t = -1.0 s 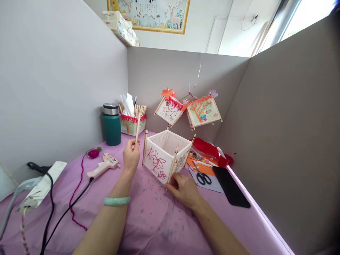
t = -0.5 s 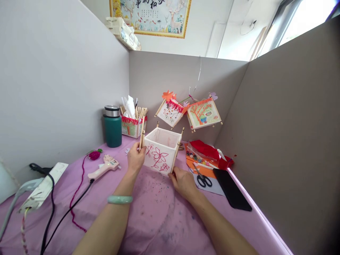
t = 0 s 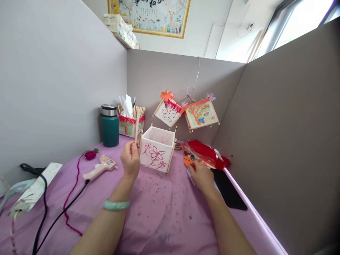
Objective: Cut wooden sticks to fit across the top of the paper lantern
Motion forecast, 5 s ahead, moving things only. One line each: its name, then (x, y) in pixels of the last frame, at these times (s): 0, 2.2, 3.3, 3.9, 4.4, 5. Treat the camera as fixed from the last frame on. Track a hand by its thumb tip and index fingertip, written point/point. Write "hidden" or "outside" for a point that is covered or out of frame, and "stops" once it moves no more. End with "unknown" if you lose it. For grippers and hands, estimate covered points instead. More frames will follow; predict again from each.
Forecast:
thin wooden stick: (137, 132) (195, 145) (186, 146) (185, 149) stops
large gold-handled scissors: (194, 160) (197, 156) (193, 178) (192, 177) (198, 175) (193, 176)
left hand: (136, 144)/(139, 144) (186, 165)/(191, 165) (180, 167)/(182, 175) (178, 168)/(180, 176) (181, 170)/(186, 167) (180, 169)/(186, 167)
right hand: (188, 166)/(190, 169) (202, 161)/(202, 159) (196, 180)/(197, 169) (197, 180)/(199, 169) (199, 174)/(202, 168) (195, 179)/(198, 169)

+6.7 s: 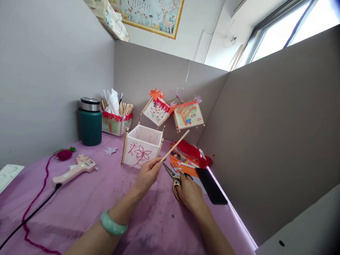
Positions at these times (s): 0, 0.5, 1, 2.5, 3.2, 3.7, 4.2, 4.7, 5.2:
thin wooden stick: (175, 146) (182, 161) (186, 163) (174, 177) (172, 177) (171, 177) (167, 182) (165, 191) (164, 193)
large gold-handled scissors: (176, 182) (177, 190) stops
left hand: (163, 162)/(166, 160) (169, 168)/(170, 176) (164, 169)/(165, 170) (171, 183)/(172, 188) (167, 186)/(169, 190) (165, 186)/(167, 191) (170, 180)/(169, 185) (168, 177)/(168, 183) (166, 178)/(166, 184)
right hand: (180, 185)/(180, 181) (180, 154)/(176, 162) (189, 155)/(185, 162) (179, 159)/(177, 168) (176, 161)/(174, 170) (176, 162)/(173, 171) (175, 162)/(170, 167) (170, 165)/(167, 171) (168, 166)/(166, 173)

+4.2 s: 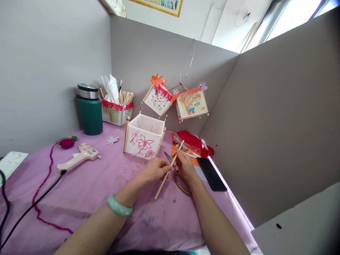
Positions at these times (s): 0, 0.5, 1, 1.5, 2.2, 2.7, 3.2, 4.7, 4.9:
thin wooden stick: (169, 170) (167, 178) (166, 181) (165, 174) (167, 148) (168, 149) (163, 149) (149, 141) (153, 142)
left hand: (173, 168)/(171, 173) (170, 166)/(170, 171) (169, 167)/(168, 172) (174, 167)/(173, 170) (159, 145)/(161, 146) (158, 145)/(161, 147) (156, 144)/(158, 149) (155, 146)/(157, 152) (158, 146)/(159, 152)
right hand: (177, 151)/(173, 156) (172, 154)/(169, 160) (170, 155)/(168, 162) (183, 148)/(180, 152) (188, 147)/(187, 152) (186, 148)/(186, 155) (183, 150)/(184, 159) (167, 167)/(162, 168) (164, 170)/(163, 172)

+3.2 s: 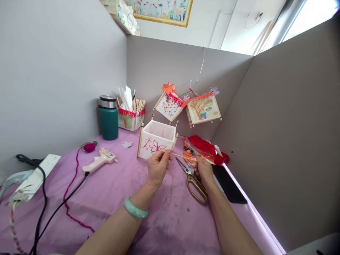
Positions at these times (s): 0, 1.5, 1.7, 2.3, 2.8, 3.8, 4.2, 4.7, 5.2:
thin wooden stick: (175, 154) (162, 147) (166, 147) (139, 136) (138, 146) (166, 117) (165, 126) (164, 129) (163, 130)
white paper lantern with red flower drawing: (157, 140) (157, 140) (157, 140) (158, 143) (159, 147) (161, 150) stops
left hand: (170, 150)/(171, 155) (169, 151)/(170, 158) (171, 152)/(172, 157) (141, 141)/(143, 144) (140, 151)/(141, 157) (170, 122)/(171, 124) (170, 128)/(172, 130) (166, 132)/(170, 133) (169, 130)/(170, 134)
right hand: (195, 156)/(197, 165) (180, 173)/(175, 174) (177, 176)/(176, 178) (169, 167)/(170, 167) (169, 169)/(172, 172) (170, 174)/(170, 173) (170, 173)/(171, 172) (188, 156)/(185, 156) (167, 132)/(169, 133)

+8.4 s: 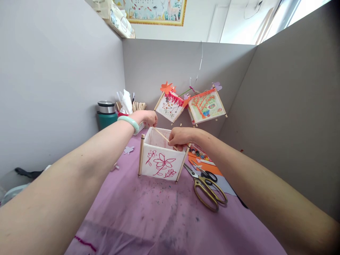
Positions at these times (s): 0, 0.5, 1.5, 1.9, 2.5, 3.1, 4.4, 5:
right hand: (173, 147)/(177, 149) (171, 141)/(174, 145) (167, 143)/(168, 146) (167, 143)/(170, 147) (169, 144)/(171, 147) (170, 145)/(173, 147) (169, 145)/(171, 148) (170, 144)/(169, 147)

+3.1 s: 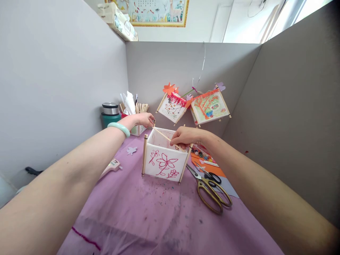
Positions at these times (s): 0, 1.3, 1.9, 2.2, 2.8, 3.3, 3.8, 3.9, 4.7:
left hand: (152, 128)/(156, 121) (160, 121)/(158, 123) (157, 128)/(159, 124) (156, 128)/(159, 125) (155, 129)/(159, 126) (155, 127)/(157, 127) (154, 130)/(157, 130) (154, 129)/(157, 129) (157, 123)/(162, 122)

